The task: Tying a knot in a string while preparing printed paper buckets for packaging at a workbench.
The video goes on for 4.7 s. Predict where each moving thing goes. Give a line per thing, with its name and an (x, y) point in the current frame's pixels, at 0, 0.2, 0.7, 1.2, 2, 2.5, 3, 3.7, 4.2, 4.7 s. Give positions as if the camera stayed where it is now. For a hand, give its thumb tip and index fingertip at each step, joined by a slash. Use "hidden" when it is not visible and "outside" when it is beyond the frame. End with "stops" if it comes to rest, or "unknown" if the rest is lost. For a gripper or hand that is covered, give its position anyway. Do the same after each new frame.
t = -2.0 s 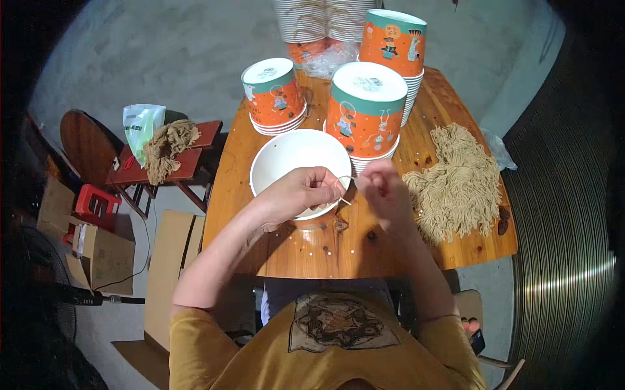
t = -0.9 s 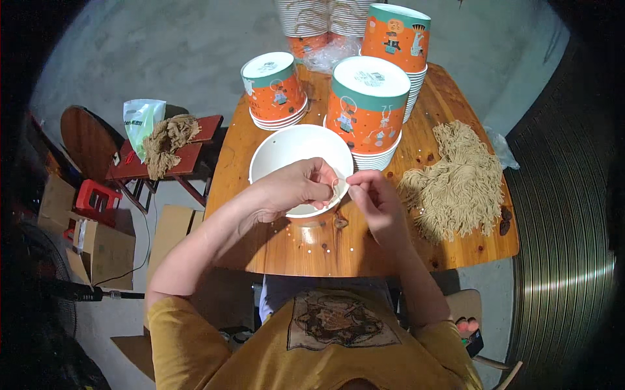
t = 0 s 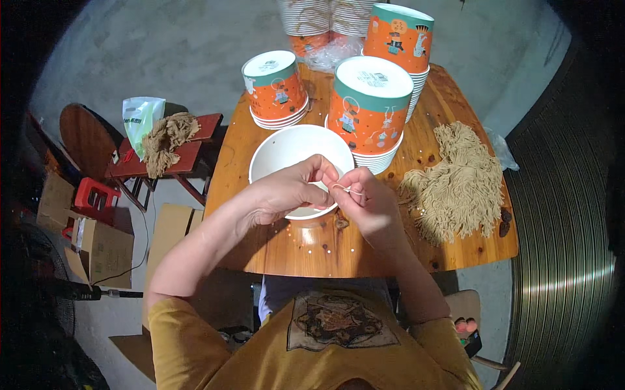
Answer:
left hand: (330, 203)/(336, 180) (330, 204)/(334, 181) (332, 198)/(340, 170) (319, 190)/(339, 166) (332, 193)/(328, 194) (326, 193)/(324, 192) (333, 198)/(333, 189) (334, 198)/(338, 182) (341, 193)/(341, 191) (332, 190)/(332, 189)
right hand: (336, 193)/(345, 188) (342, 190)/(347, 190) (342, 196)/(346, 191) (345, 200)/(349, 196) (342, 200)/(346, 198) (342, 198)/(347, 195) (345, 197)/(351, 195) (348, 197)/(349, 190) (350, 195)/(352, 192) (353, 197)/(357, 194)

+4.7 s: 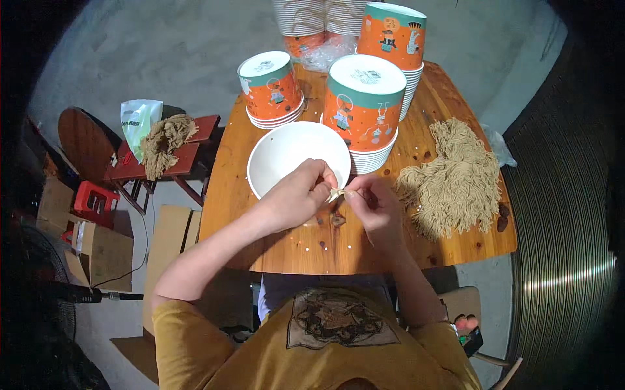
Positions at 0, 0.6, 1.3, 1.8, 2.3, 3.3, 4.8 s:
orange paper bucket with white interior: (298, 168) (300, 166) (300, 167) (300, 169) (302, 176) (299, 167) (282, 162)
piece of tan string: (340, 192) (342, 192) (340, 201) (340, 203) (291, 186) (294, 178) (308, 162)
left hand: (327, 186)/(328, 185) (331, 184)/(329, 185) (327, 185)/(323, 181) (288, 220)/(288, 209) (268, 207)/(271, 200) (283, 212)/(279, 203) (354, 190)/(349, 163)
right hand: (349, 193)/(352, 190) (343, 195)/(351, 186) (350, 207)/(354, 204) (367, 205)/(370, 198) (296, 174)/(303, 170) (304, 163)/(310, 159) (375, 176)/(367, 165)

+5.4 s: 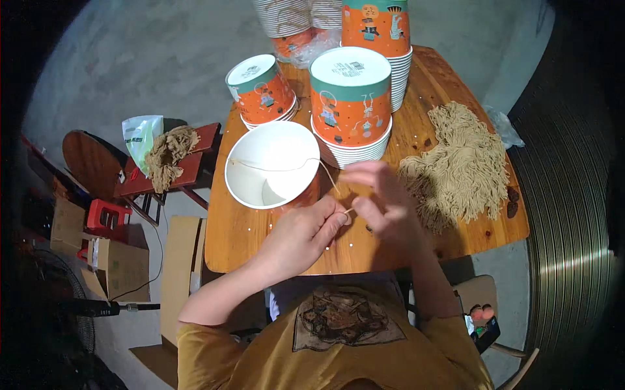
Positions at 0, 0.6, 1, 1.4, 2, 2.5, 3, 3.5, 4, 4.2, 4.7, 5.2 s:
piece of tan string: (314, 160) (313, 168) (319, 162) (301, 151) (301, 155) (311, 159) (313, 157) (319, 170) (324, 171) (323, 172) (326, 172) (329, 177)
left hand: (344, 215)/(342, 222) (319, 196)/(306, 196) (307, 191)/(306, 163) (285, 190)/(293, 157) (283, 194)/(294, 162) (305, 179)/(304, 181) (291, 152)/(294, 160) (312, 167)/(316, 168) (306, 182)/(308, 180) (314, 185)/(313, 183) (316, 178)/(316, 178) (320, 179)/(321, 177)
right hand: (356, 197)/(352, 177) (342, 194)/(345, 194) (330, 184)/(336, 179) (314, 179)/(319, 174) (306, 175)/(311, 173) (319, 179)/(323, 181) (327, 187)/(331, 183) (322, 162)/(320, 167) (335, 173)/(337, 175) stops

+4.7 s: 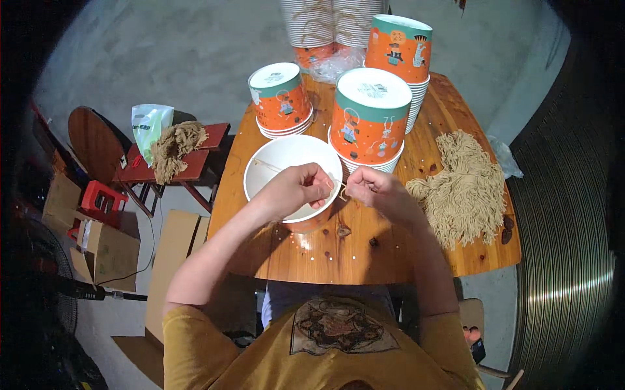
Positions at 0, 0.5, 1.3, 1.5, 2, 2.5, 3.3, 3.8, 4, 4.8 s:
orange paper bucket with white interior: (293, 181) (293, 181) (293, 181) (293, 181) (293, 181) (298, 182) stops
piece of tan string: (340, 185) (342, 190) (343, 192) (342, 184) (345, 186) (350, 183) (351, 180) (352, 179) (352, 180) (352, 191)
left hand: (330, 190)/(328, 190) (334, 191)/(334, 189) (336, 188)/(336, 189) (333, 171)/(333, 178) (335, 174)/(333, 178) (342, 182)/(340, 181) (346, 196)/(349, 197) (350, 191)/(351, 194) (349, 193)/(350, 194) (350, 191)/(347, 189)
right hand: (348, 189)/(349, 192) (347, 190)/(348, 192) (346, 190)/(347, 193) (350, 185)/(352, 189) (347, 173)/(350, 181) (355, 168)/(355, 175) (351, 169)/(355, 166) (358, 196)/(365, 190) (363, 187)/(366, 179) (357, 197)/(359, 188)

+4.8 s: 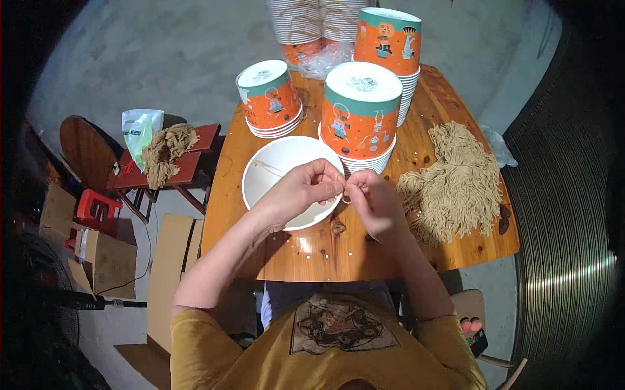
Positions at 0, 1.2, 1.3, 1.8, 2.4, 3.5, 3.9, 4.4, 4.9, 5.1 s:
left hand: (342, 187)/(340, 185) (343, 192)/(340, 186) (339, 190)/(336, 184) (331, 184)/(335, 178) (336, 193)/(335, 182) (334, 198)/(338, 177) (336, 198)/(338, 173) (337, 192)/(341, 169) (335, 194)/(341, 172) (334, 199)/(338, 187)
right hand: (350, 192)/(351, 183) (345, 199)/(350, 191) (349, 195)/(353, 190) (338, 199)/(341, 191) (349, 211)/(342, 194) (349, 189)/(355, 178) (351, 186)/(354, 181) (355, 181)/(355, 179) (347, 191)/(352, 189) (347, 192)/(352, 190)

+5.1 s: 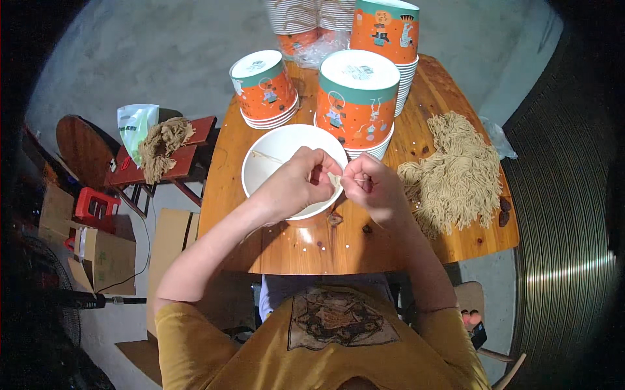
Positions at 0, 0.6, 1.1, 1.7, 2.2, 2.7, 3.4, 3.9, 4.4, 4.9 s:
left hand: (329, 190)/(334, 177) (329, 185)/(328, 179) (331, 184)/(328, 179) (331, 185)/(335, 175) (332, 184)/(330, 184) (332, 181)/(333, 184) (331, 180)/(333, 174) (336, 180)/(335, 163) stops

